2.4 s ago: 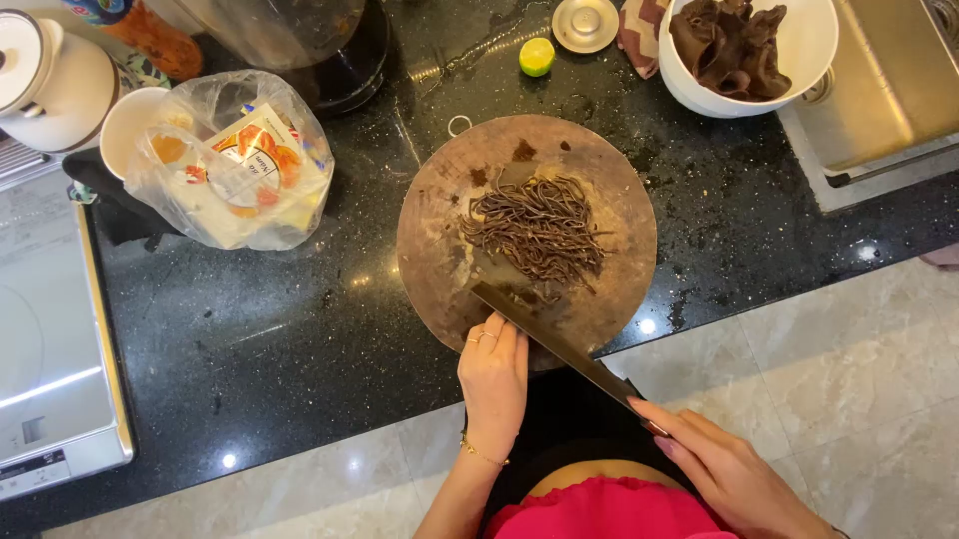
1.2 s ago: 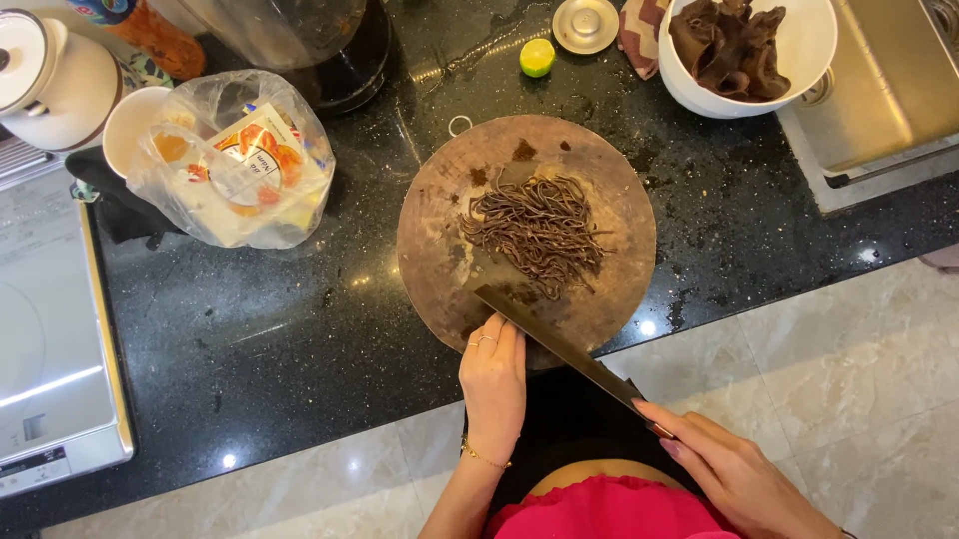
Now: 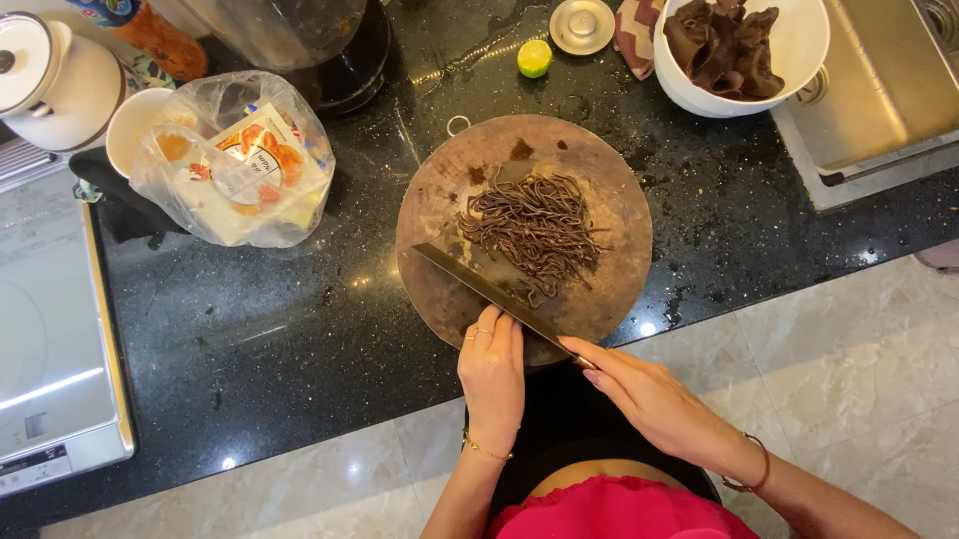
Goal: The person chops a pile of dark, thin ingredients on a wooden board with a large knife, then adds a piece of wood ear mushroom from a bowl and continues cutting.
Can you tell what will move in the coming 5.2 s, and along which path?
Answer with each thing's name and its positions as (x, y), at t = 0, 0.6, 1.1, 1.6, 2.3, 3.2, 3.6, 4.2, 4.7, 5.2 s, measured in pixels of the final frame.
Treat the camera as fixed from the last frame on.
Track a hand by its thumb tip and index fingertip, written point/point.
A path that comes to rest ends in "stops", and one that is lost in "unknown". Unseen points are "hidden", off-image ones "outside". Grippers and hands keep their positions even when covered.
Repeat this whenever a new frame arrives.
large kitchen knife: (506, 305) (573, 357) (504, 307) (551, 308) (537, 333) (563, 334) (560, 347) (507, 314) (564, 353) (483, 311)
piece of wood ear mushroom: (477, 305) (477, 307) (475, 307) (500, 304) (472, 313) (482, 311) (472, 317) (474, 317) (468, 322) (469, 324)
right hand: (591, 376)/(569, 340) (670, 441)/(640, 395) (596, 378)/(569, 342) (643, 382)/(616, 342) (634, 406)/(605, 368) (663, 407)/(629, 367) (659, 420)/(625, 379) (598, 373)/(571, 338) (669, 428)/(638, 390) (576, 369)/(551, 335)

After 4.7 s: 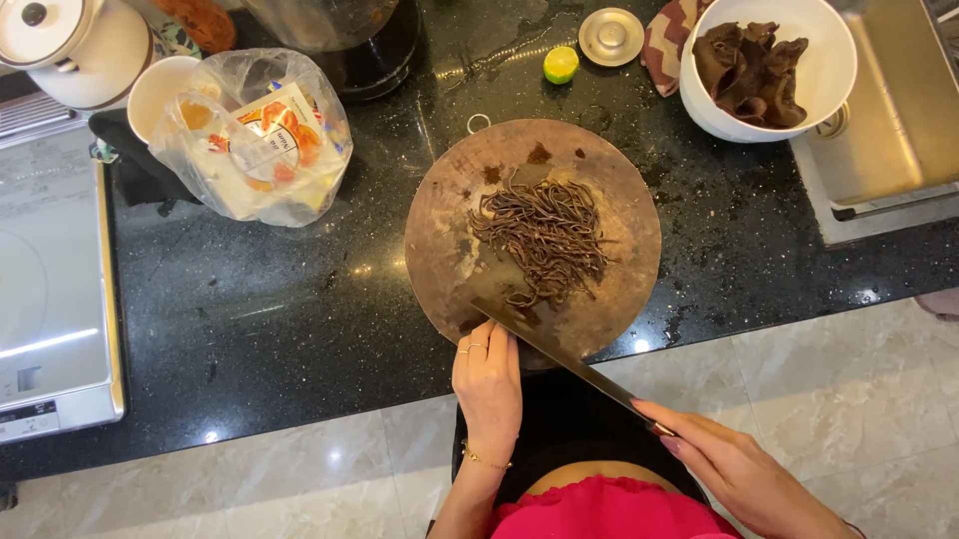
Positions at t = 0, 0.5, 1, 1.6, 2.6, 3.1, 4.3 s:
large kitchen knife: (566, 359) (491, 311) (558, 333) (580, 373) (556, 342) (555, 357) (574, 370)
right hand: (666, 442)/(638, 403) (579, 377)/(557, 340) (648, 396)/(616, 360) (680, 457)/(653, 412) (660, 408)/(625, 375) (655, 430)/(622, 390) (677, 450)/(650, 408)

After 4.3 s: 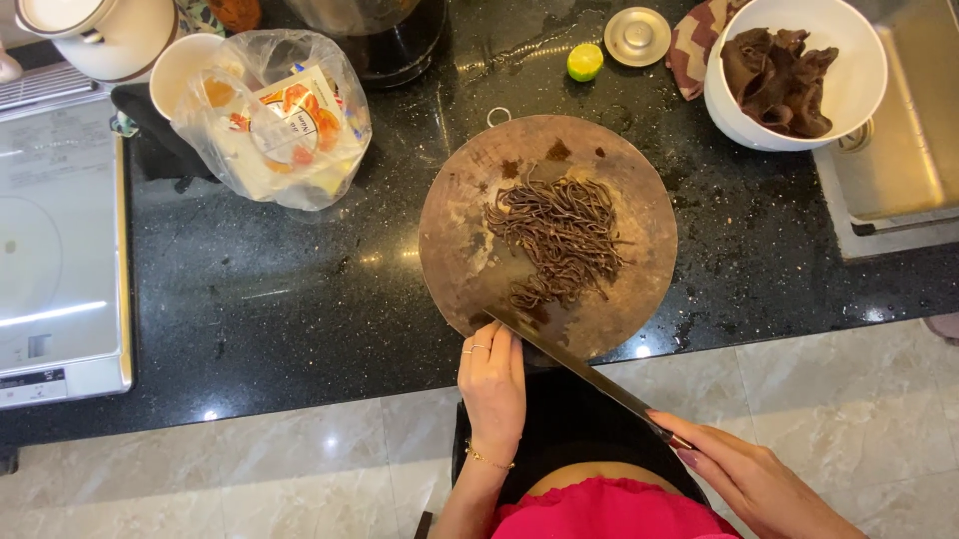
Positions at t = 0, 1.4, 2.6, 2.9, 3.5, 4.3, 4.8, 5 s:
large kitchen knife: (581, 370) (499, 310) outside (503, 479) (590, 330) (576, 337) (530, 318) (575, 316)
piece of wood ear mushroom: (482, 320) (485, 324) (507, 321) (509, 317) (512, 314) (504, 315) stops
left hand: (514, 337)/(508, 323) (517, 338)/(510, 326) (522, 333)/(519, 323) (528, 329)/(525, 319) (532, 328)/(529, 318) (531, 331)/(526, 320) (527, 337)/(519, 327) (527, 336)/(518, 324)
right hand: (681, 455)/(656, 412) (594, 377)/(565, 338) (566, 531)/(521, 503) (600, 476)/(595, 452) (697, 391)/(670, 357) (677, 396)/(641, 358) (627, 367)/(597, 339) (667, 374)/(634, 345)

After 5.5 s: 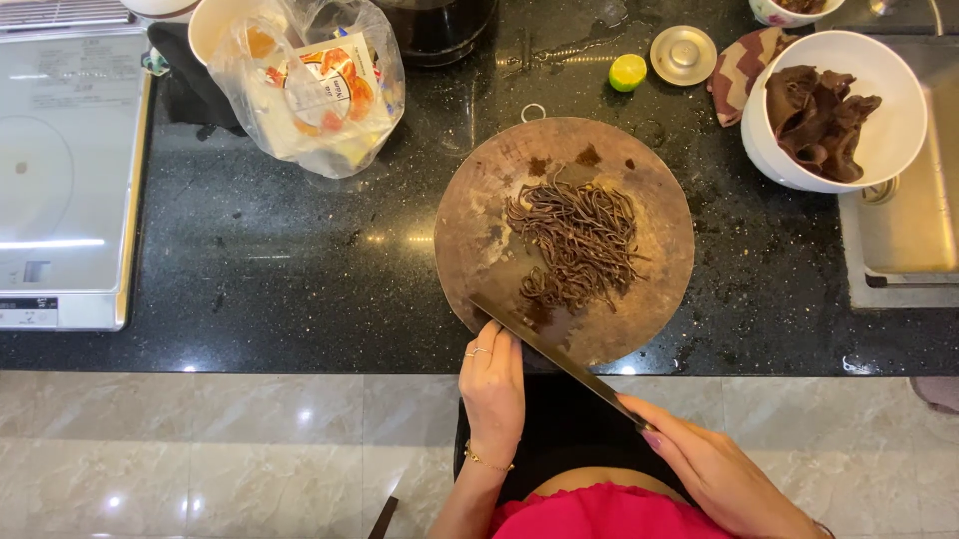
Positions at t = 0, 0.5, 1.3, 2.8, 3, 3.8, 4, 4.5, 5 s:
large kitchen knife: (560, 359) (508, 320) (570, 364) (548, 342) (560, 361) (530, 332) (546, 343) (527, 345) (527, 324)
right hand: (650, 437)/(625, 394) (595, 380)/(575, 347) (660, 435)/(635, 398) (645, 413)/(623, 377) (653, 432)/(631, 392) (618, 384)/(591, 354) (646, 411)/(619, 371) (618, 408)/(596, 366) (606, 367)/(582, 338)

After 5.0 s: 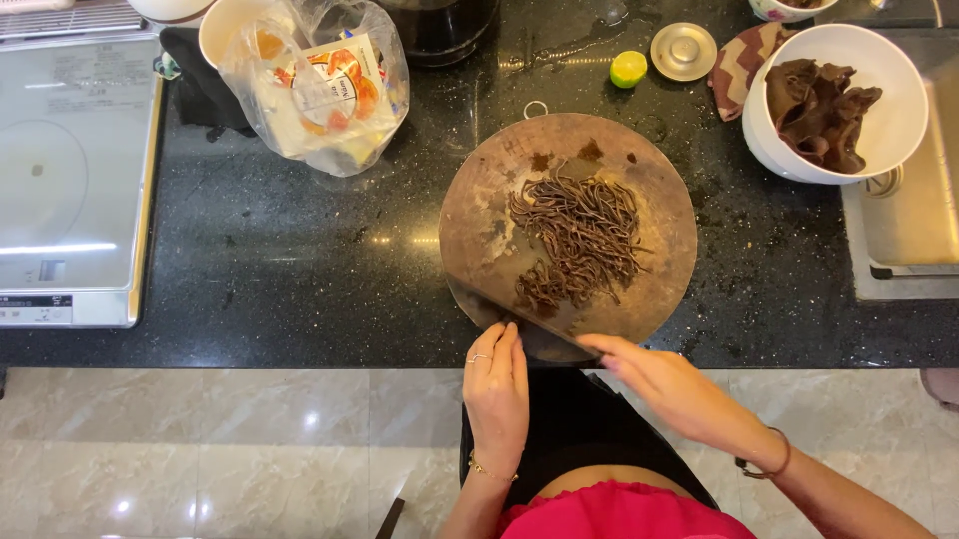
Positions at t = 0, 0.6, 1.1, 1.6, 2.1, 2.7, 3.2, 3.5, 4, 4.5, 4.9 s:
large kitchen knife: (530, 319) (553, 352) (497, 320) (559, 329) (544, 349) (525, 304) (546, 354) (488, 323) (560, 296) (550, 353) (532, 342)
right hand: (609, 362)/(586, 333) (653, 421)/(628, 377) (582, 371)/(562, 337) (653, 387)/(625, 356) (640, 409)/(618, 371) (619, 357)/(594, 331) (646, 414)/(623, 376) (580, 373)/(559, 338) (632, 345)/(610, 323) (652, 425)/(626, 381) (623, 407)/(601, 367)

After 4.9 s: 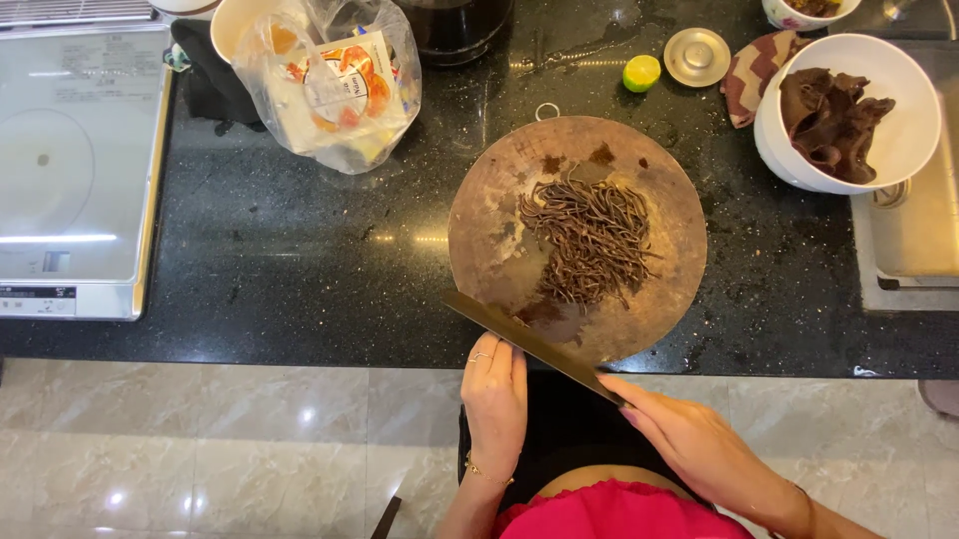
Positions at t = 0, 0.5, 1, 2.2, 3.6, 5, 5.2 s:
large kitchen knife: (536, 347) (532, 314) (551, 362) (532, 362) (534, 363) (526, 356) (491, 335)
right hand: (627, 414)/(605, 374) (616, 366)/(592, 340) (646, 437)/(624, 391) (624, 441)/(603, 397) (630, 438)/(606, 393) (612, 423)/(588, 381) (571, 394)/(553, 361)

